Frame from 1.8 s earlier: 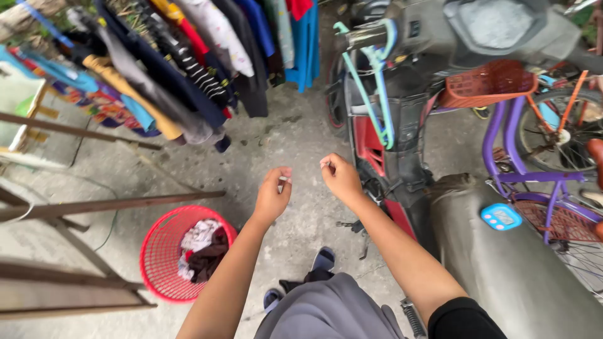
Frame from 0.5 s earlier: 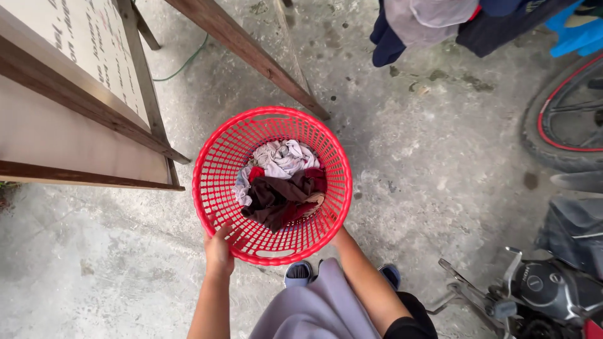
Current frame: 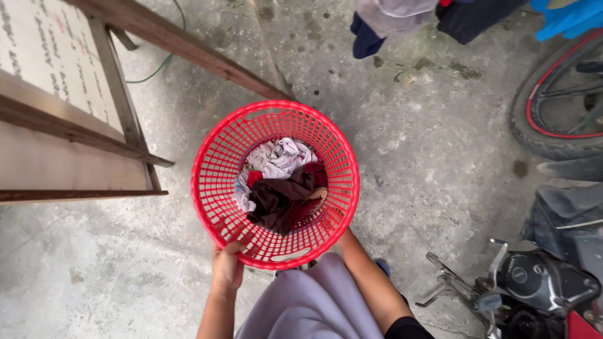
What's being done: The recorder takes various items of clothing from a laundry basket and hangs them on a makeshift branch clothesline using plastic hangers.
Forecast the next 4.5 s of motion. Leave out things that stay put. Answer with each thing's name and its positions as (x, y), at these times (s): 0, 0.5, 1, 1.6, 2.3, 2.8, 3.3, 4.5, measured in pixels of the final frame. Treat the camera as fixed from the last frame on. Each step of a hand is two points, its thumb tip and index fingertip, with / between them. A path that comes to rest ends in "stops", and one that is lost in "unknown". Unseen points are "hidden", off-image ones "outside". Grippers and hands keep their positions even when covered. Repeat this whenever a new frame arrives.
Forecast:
red plastic laundry basket: (275, 185) (441, 173) (476, 170) (495, 192) stops
brown pants with maroon cuffs: (283, 199) (283, 199) (283, 199) (429, 184) outside hidden hidden outside
left hand: (242, 246)/(231, 219) (370, 219)/(360, 189) (393, 197)/(379, 176) (377, 194)/(363, 175) (501, 171)/(489, 152) outside outside outside
right hand: (313, 191)/(304, 191) (424, 184)/(407, 176) (569, 208)/(563, 199) (422, 176)/(423, 173) unknown

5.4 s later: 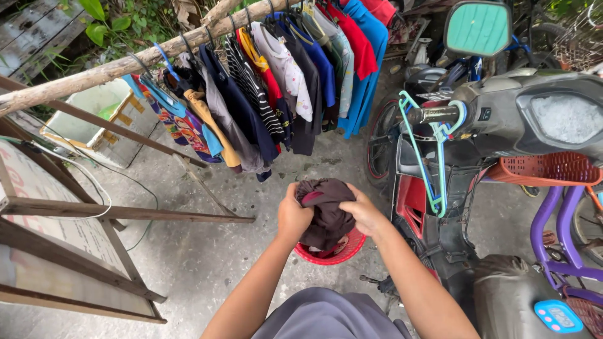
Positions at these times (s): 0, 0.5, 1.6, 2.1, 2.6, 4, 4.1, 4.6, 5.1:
brown pants with maroon cuffs: (326, 212) (351, 205) (359, 183) (363, 187) (356, 191) (362, 214) (361, 215) (365, 216) (364, 219)
left hand: (310, 201)/(304, 186) (346, 201)/(347, 195) (346, 202)/(335, 179) (287, 201)/(288, 200) (366, 173)/(353, 168) (345, 199)/(352, 189) (339, 196)/(350, 187) (358, 208)/(354, 195) (368, 209)/(371, 195)
right hand: (341, 204)/(335, 184) (364, 191)/(360, 176) (410, 152)/(405, 153) (501, 125)/(506, 127) (381, 206)/(417, 140) (375, 199)/(367, 188) (371, 209)/(365, 193) (380, 198)/(368, 186) (377, 200)/(374, 184)

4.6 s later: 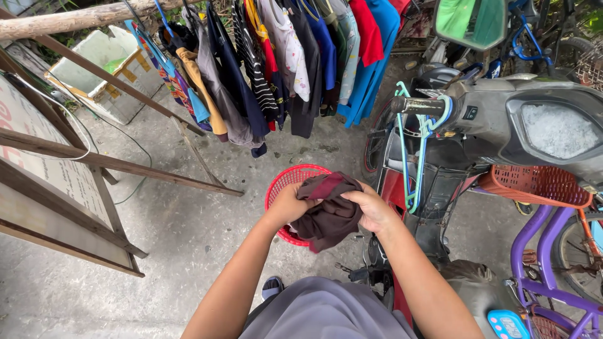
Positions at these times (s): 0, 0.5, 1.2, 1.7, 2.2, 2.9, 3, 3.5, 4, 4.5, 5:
brown pants with maroon cuffs: (327, 209) (325, 212) (323, 206) (332, 206) (310, 201) (310, 171) (310, 169) (297, 188) (274, 224) (310, 188) (309, 184)
left hand: (321, 201)/(321, 187) (327, 203)/(335, 189) (315, 185)/(319, 182) (323, 209)/(332, 194) (308, 175)/(325, 167) (233, 155)/(238, 153) (223, 153)/(230, 152) (265, 164)/(262, 164) (284, 187)/(293, 184) (239, 160)/(251, 156) (280, 168)/(285, 157)
right hand: (344, 194)/(336, 180) (343, 196)/(343, 179) (341, 198)/(343, 182) (345, 195)/(336, 178) (346, 178)/(345, 179) (443, 140)/(450, 134) (453, 140)/(460, 135) (417, 156)/(426, 148) (298, 209)/(302, 175) (340, 187)/(354, 178) (367, 181)/(372, 166)

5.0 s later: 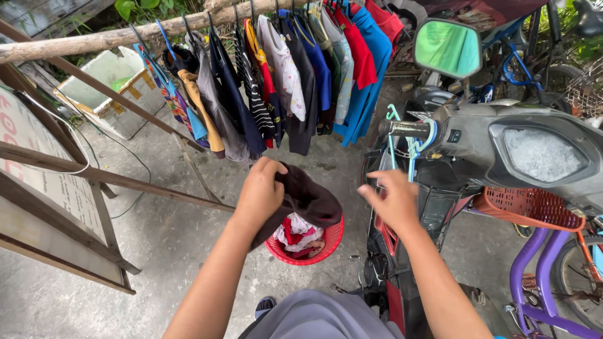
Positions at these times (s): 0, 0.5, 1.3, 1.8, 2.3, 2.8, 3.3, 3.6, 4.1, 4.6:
brown pants with maroon cuffs: (303, 200) (290, 209) (259, 196) (265, 194) (258, 182) (267, 192) (257, 183) (270, 173) (297, 200) (326, 188)
mint green plastic hanger: (405, 155) (405, 167) (327, 178) (295, 188) (315, 185) (323, 156) (274, 140) (235, 138) (257, 158) (309, 175)
left hand: (276, 183)/(281, 173) (286, 181)/(297, 169) (243, 167)/(255, 157) (257, 169)/(271, 162) (287, 168)/(285, 146) (283, 146)/(264, 145) (239, 139)/(217, 146) (212, 137)/(190, 155) (239, 140)/(238, 144) (297, 154)/(270, 154)
right hand: (359, 198)/(365, 183) (405, 185)/(412, 174) (345, 178)/(341, 170) (313, 179)/(310, 173) (332, 173)/(330, 168) (307, 193)/(320, 171) (312, 191)/(321, 183) (364, 152)/(384, 139) (393, 160)/(380, 161) (430, 195)/(433, 184)

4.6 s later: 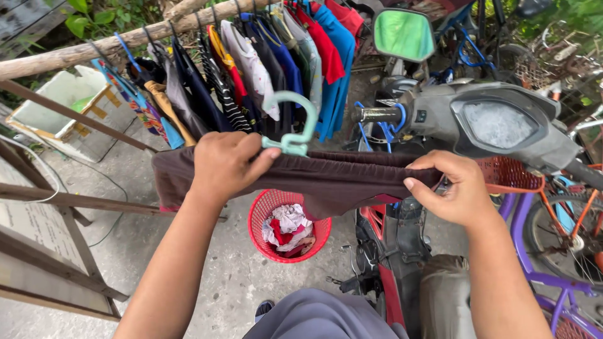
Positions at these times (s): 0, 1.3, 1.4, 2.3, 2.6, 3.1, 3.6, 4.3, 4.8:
brown pants with maroon cuffs: (311, 181) (186, 223) (152, 223) (146, 110) (125, 94) (16, 76) outside (20, 91) (119, 113)
mint green plastic hanger: (287, 148) (284, 180) (267, 178) (200, 124) (178, 112) (115, 94) (94, 84) (104, 86) (91, 83)
left hand: (279, 150)/(252, 152) (181, 185)/(181, 181) (160, 183)/(163, 184) (154, 139)/(145, 129) (148, 121)/(138, 112) (85, 103)/(73, 88) (85, 95)/(79, 86) (117, 105)/(101, 91) (174, 135)/(172, 121)
right hand: (411, 178)/(412, 167) (318, 207)/(330, 204) (301, 207)/(309, 201) (270, 146)/(268, 141) (242, 137)/(238, 133) (157, 136)/(157, 133) (108, 135)/(112, 124) (129, 151)/(133, 124) (248, 193)/(248, 183)

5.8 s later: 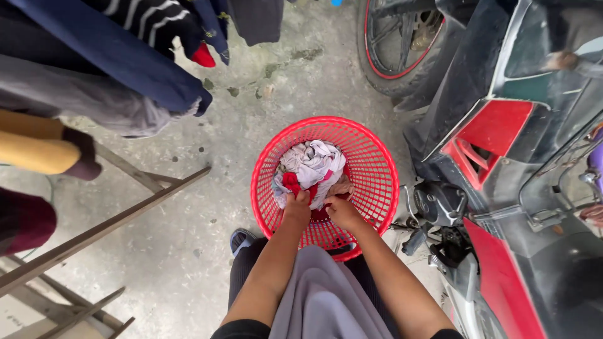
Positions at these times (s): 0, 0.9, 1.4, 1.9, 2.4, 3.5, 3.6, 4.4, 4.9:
red garment with white lettering: (295, 185) (334, 184) (424, 190) (446, 184) (495, 166) (508, 167) (566, 186) (596, 296) (447, 232)
left hand: (304, 215)/(303, 209) (334, 159)/(329, 146) (405, 200)/(398, 134) (436, 134)/(451, 135) (472, 148)/(474, 118) (414, 181)/(397, 156) (494, 200)/(472, 166) outside (445, 212)/(530, 171)
right hand: (327, 209)/(325, 202) (349, 193)/(346, 180) (474, 147)/(432, 133) (491, 183)/(487, 136) (591, 154)/(532, 123) outside/(577, 186) outside unknown

